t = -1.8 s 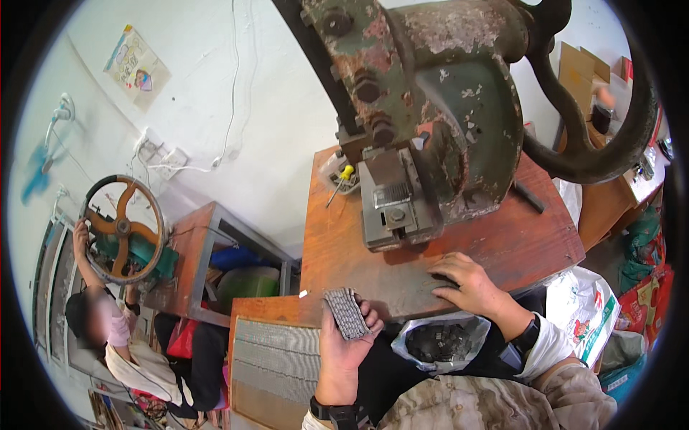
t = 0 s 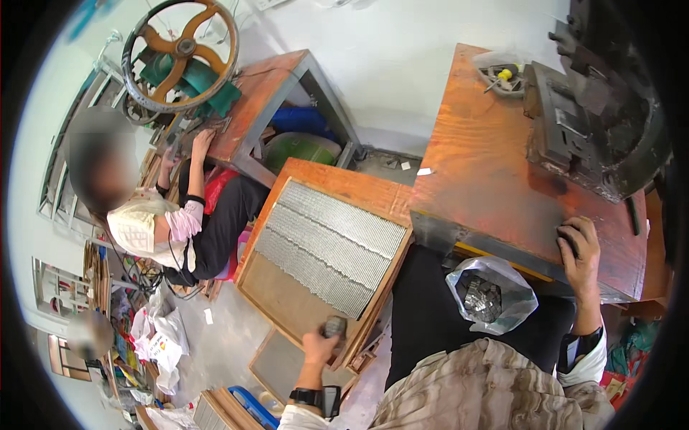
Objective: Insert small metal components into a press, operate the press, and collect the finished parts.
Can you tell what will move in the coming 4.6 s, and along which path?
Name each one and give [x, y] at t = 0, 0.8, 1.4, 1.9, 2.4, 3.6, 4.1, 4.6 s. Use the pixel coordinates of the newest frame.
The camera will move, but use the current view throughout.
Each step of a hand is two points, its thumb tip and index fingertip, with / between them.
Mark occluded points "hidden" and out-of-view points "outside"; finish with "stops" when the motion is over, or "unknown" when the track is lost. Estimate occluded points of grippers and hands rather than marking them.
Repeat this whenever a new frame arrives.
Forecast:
stack of small metal strips: [335, 328] [445, 248] [555, 127] [553, 124] [566, 138] [554, 138] [549, 125] [557, 125]
left hand: [336, 334]/[325, 326] [557, 115]/[537, 104] [535, 125]/[538, 110] [539, 125]/[545, 110] [548, 129]/[552, 116] [543, 136]/[544, 121] [565, 139]/[537, 113] [572, 132]/[552, 115]
right hand: [564, 241]/[566, 231] [545, 251]/[551, 235] [568, 152]/[581, 137] [557, 134]/[579, 120] unknown

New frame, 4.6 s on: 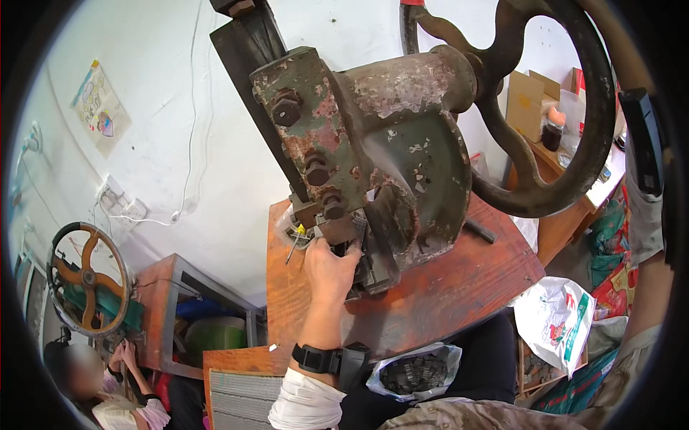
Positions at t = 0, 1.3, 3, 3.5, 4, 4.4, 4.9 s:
large iron press handwheel with red grip: [508, 70] [495, 75] stops
stack of small metal strips: [342, 248] [362, 252] [343, 372] hidden hidden hidden hidden
left hand: [357, 244]/[337, 242] [352, 260]/[339, 247] [322, 363]/[333, 361] [382, 388]/[380, 391] [228, 423]/[216, 422] outside outside
right hand: outside [392, 282]/[390, 264] [400, 298]/[403, 278] [426, 377]/[421, 366] [448, 372]/[444, 364] [442, 375]/[438, 364] [439, 379]/[434, 367]

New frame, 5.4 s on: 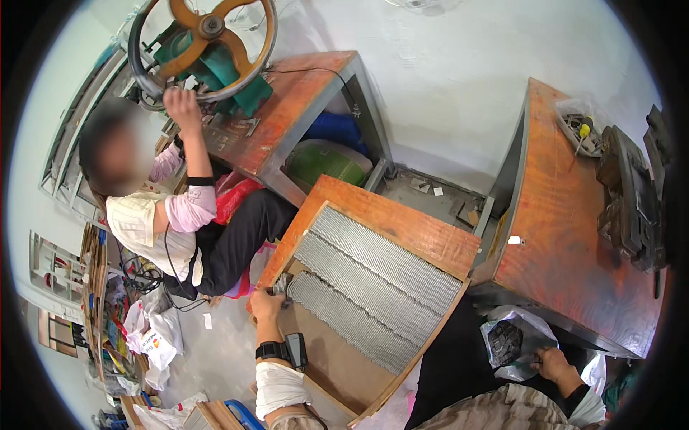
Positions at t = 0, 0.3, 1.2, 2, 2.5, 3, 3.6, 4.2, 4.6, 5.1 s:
stack of small metal strips: [280, 285] [279, 286] [501, 265] [588, 281] [588, 283] [571, 283] [625, 188] [626, 201] stops
left hand: [283, 292]/[271, 288] [284, 296]/[272, 285] [497, 290]/[489, 248] [576, 296]/[592, 262] [577, 295]/[592, 264] [569, 291]/[567, 259] [634, 193]/[621, 172] [609, 183]/[614, 161] stops
right hand: [529, 369]/[533, 355] [529, 368]/[534, 354] [569, 373]/[573, 360] [584, 299]/[603, 252] [578, 304]/[603, 258] [595, 302]/[611, 268] unknown

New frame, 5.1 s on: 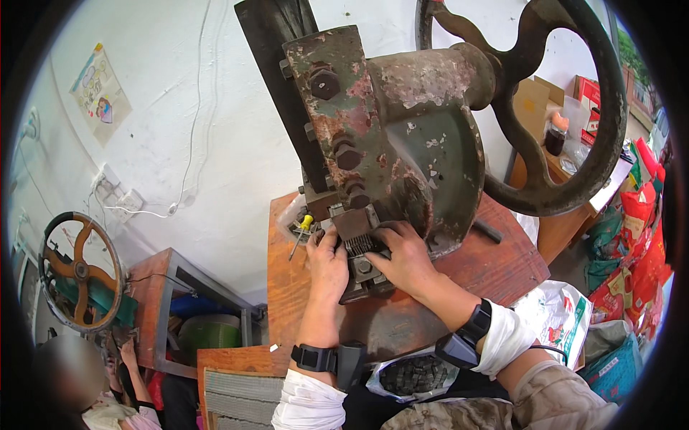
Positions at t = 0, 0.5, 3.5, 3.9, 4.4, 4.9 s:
stack of small metal strips: [360, 244] [360, 242] [309, 298] [361, 330] [363, 330] [368, 327]
left hand: [343, 245]/[338, 225] [342, 246]/[337, 223] [316, 309]/[296, 298] [359, 345]/[340, 320] [377, 340]/[340, 318] [382, 332]/[350, 319]
right hand: [369, 255]/[377, 228] [361, 252]/[377, 213] [578, 261]/[587, 239] [477, 304]/[476, 298] [475, 302]/[476, 293] [471, 302]/[473, 291]

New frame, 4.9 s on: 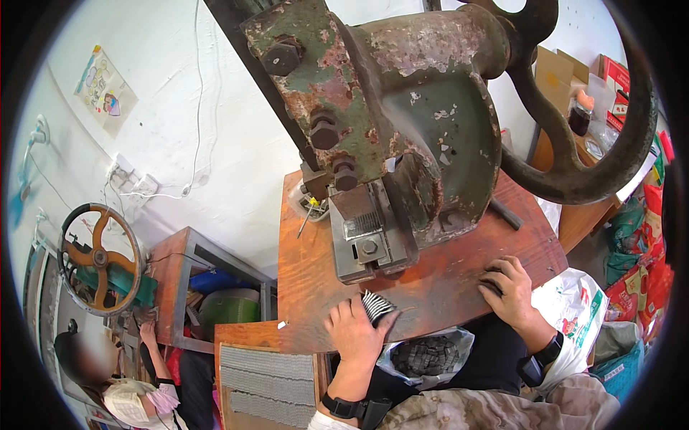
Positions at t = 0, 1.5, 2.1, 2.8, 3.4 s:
stack of small metal strips: hidden [237, 401] [237, 398] [342, 221] [361, 227]
left hand: [391, 314]/[359, 299] [242, 399]/[234, 396] [239, 401]/[235, 404] [347, 224]/[335, 219] [345, 225]/[345, 208]
right hand: [484, 289]/[487, 277] [521, 257]/[519, 252] [528, 258]/[525, 253] [486, 284]/[488, 274] [434, 276]/[432, 260]

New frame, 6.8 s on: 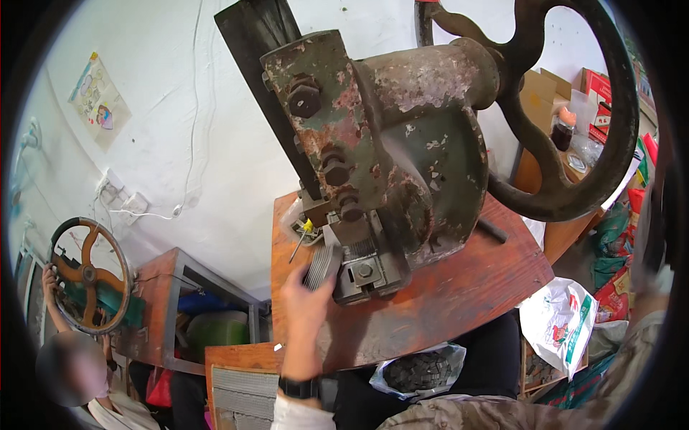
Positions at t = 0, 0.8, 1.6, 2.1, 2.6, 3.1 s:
stack of small metal strips: [322, 268] [354, 332] [375, 387] hidden hidden hidden
left hand: [325, 284]/[302, 272] [371, 340]/[336, 323] [343, 373]/[384, 380] [299, 411]/[293, 408] outside/[225, 423] outside/[228, 426]
right hand: [503, 70]/[492, 50] [473, 300]/[473, 292] [474, 297]/[475, 290] [484, 287]/[483, 283] [508, 267]/[504, 263] [517, 259]/[513, 253]

